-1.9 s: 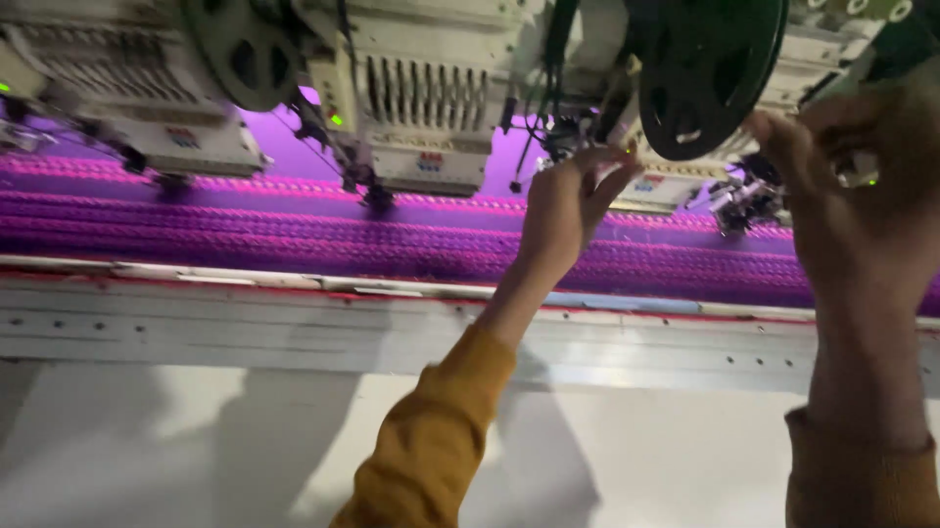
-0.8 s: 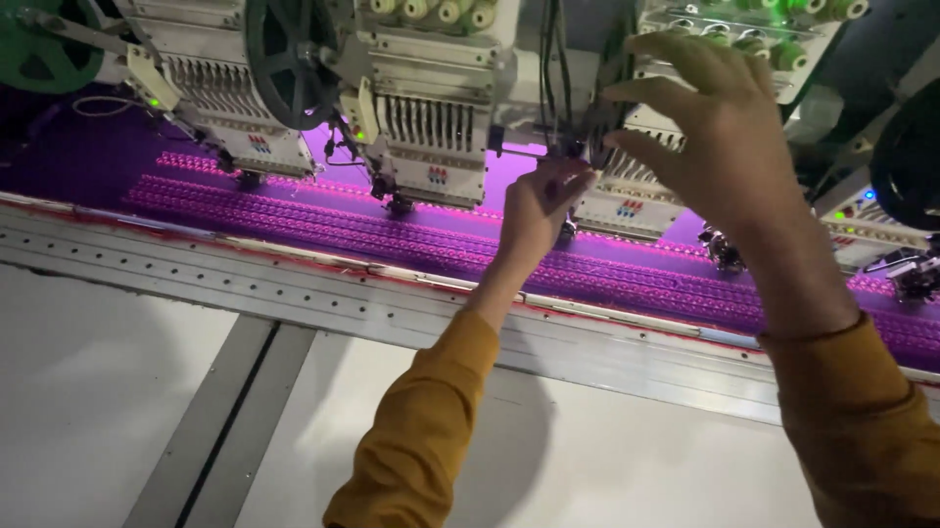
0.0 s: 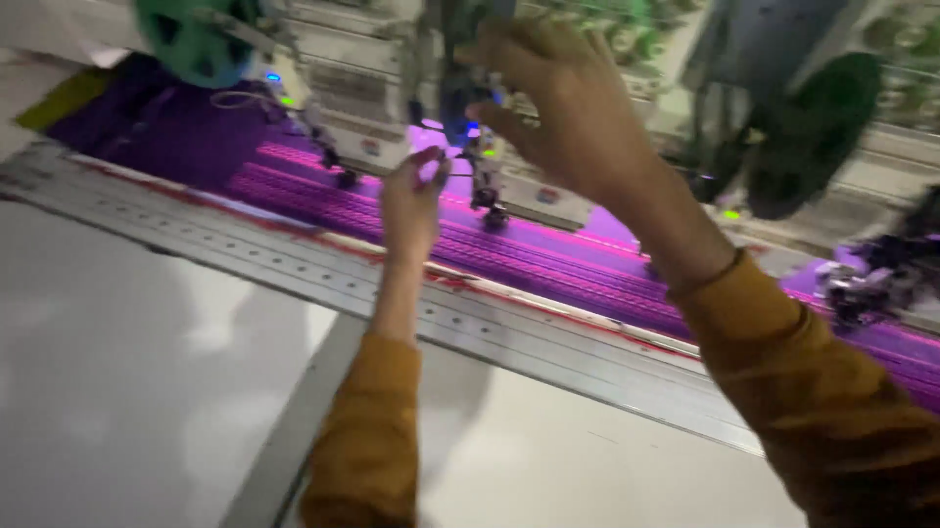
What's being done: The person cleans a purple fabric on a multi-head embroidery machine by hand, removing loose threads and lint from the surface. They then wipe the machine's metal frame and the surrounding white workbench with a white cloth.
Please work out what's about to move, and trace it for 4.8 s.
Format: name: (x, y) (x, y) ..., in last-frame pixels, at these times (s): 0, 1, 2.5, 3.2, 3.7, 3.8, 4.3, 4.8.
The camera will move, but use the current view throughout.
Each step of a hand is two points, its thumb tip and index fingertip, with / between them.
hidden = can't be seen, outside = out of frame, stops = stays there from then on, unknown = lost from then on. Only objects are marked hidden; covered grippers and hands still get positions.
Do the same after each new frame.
small wad of pink thread: hidden hidden (733, 241) outside outside outside outside outside
left hand: (448, 161)/(442, 149) (469, 154)/(475, 148) (764, 223)/(760, 245) (831, 371)/(821, 386) outside outside outside outside
right hand: (476, 111)/(466, 54) (439, 113)/(427, 72) (805, 189)/(825, 135) (928, 362)/(896, 306) outside outside outside outside

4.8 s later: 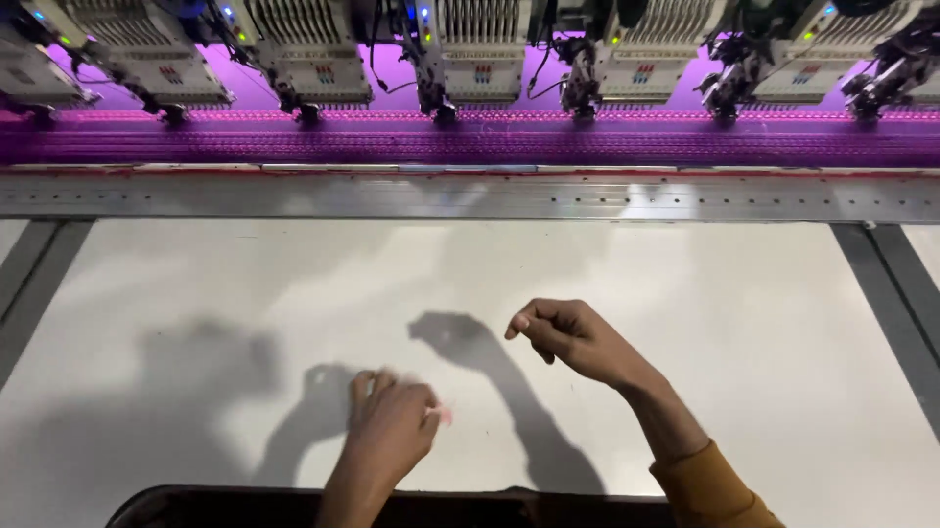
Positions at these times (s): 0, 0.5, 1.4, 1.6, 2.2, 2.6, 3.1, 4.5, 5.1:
left hand: (431, 411)/(436, 423) (538, 291)/(530, 283) (648, 155)/(643, 150) (636, 164)/(621, 150) (639, 161)/(626, 156) (491, 147)/(495, 144) (481, 144)/(483, 144) (505, 156)/(495, 142) (494, 148)/(485, 140)
right hand: (518, 321)/(512, 343) (580, 296)/(572, 295) (658, 159)/(658, 154) (640, 156)/(638, 150) (635, 163)/(637, 167) (629, 164)/(644, 175) (622, 165)/(639, 176) (509, 121)/(513, 119) (513, 127)/(515, 124)

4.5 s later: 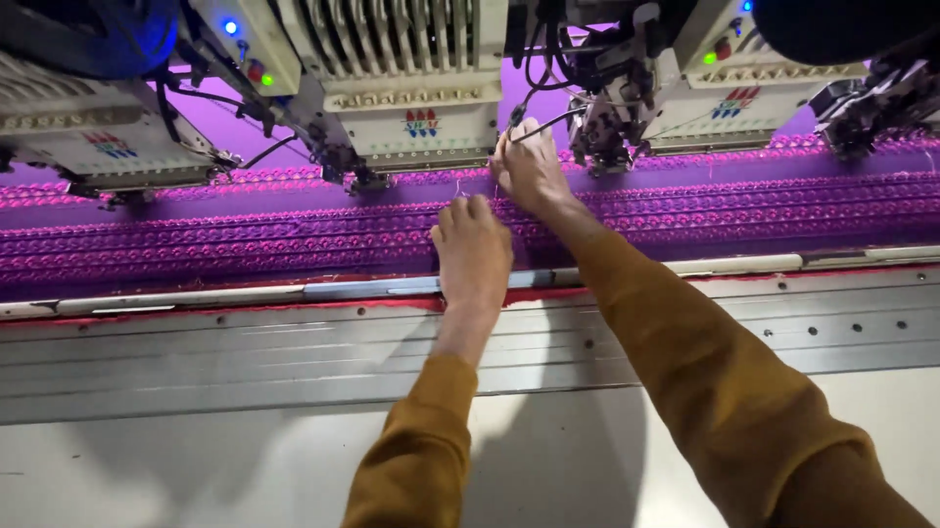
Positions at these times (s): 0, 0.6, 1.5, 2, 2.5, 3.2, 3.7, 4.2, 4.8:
left hand: (501, 230)/(483, 209) (483, 219)/(466, 203) (796, 275)/(823, 308) (886, 247)/(874, 260) (775, 145)/(765, 170) (767, 142)/(764, 163) (786, 182)/(769, 183) (811, 195)/(801, 198) (857, 203)/(856, 206)
right hand: (503, 156)/(509, 152) (511, 169)/(514, 162) (879, 375)/(871, 370) outside outside/(934, 220) outside/(933, 208) outside/(930, 201) outside outside

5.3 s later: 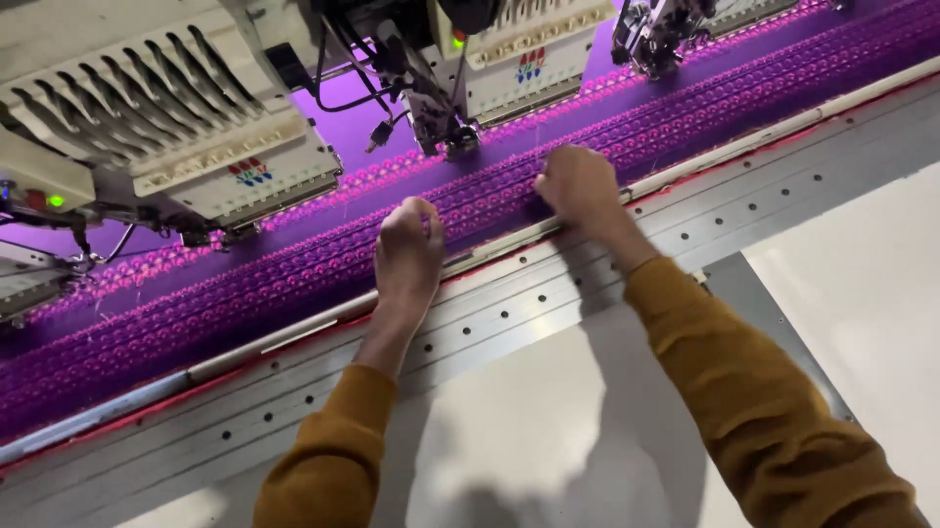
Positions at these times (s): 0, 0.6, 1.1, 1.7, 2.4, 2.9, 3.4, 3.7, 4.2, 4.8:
left hand: (430, 222)/(435, 220) (416, 221)/(409, 217) (371, 211)/(373, 207) (396, 198)/(388, 197) (473, 263)/(496, 281) outside unknown
right hand: (547, 183)/(555, 185) (578, 105)/(570, 101) (564, 143)/(557, 156) (572, 115)/(579, 130) (502, 265)/(505, 268) outside unknown

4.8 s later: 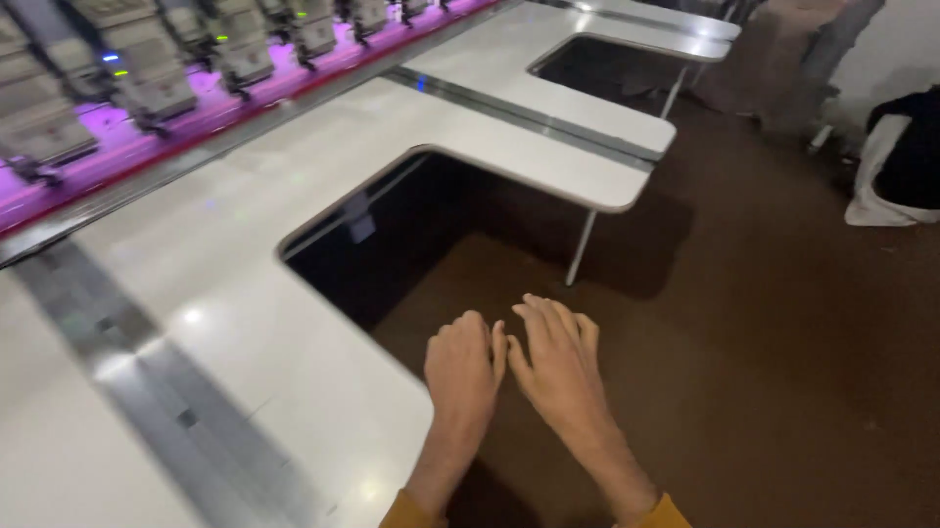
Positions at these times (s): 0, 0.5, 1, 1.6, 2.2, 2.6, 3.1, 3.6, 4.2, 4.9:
left hand: (500, 325)/(482, 343) (682, 225)/(679, 220) (730, 136)/(721, 115) (779, 58)/(774, 44) (769, 21)/(764, 15) (761, 1)/(760, 0) outside outside outside outside
right hand: (513, 340)/(516, 310) (700, 239)/(704, 206) (750, 134)/(755, 117) (785, 68)/(791, 51) (783, 16)/(786, 6) (771, 1)/outside outside outside outside outside

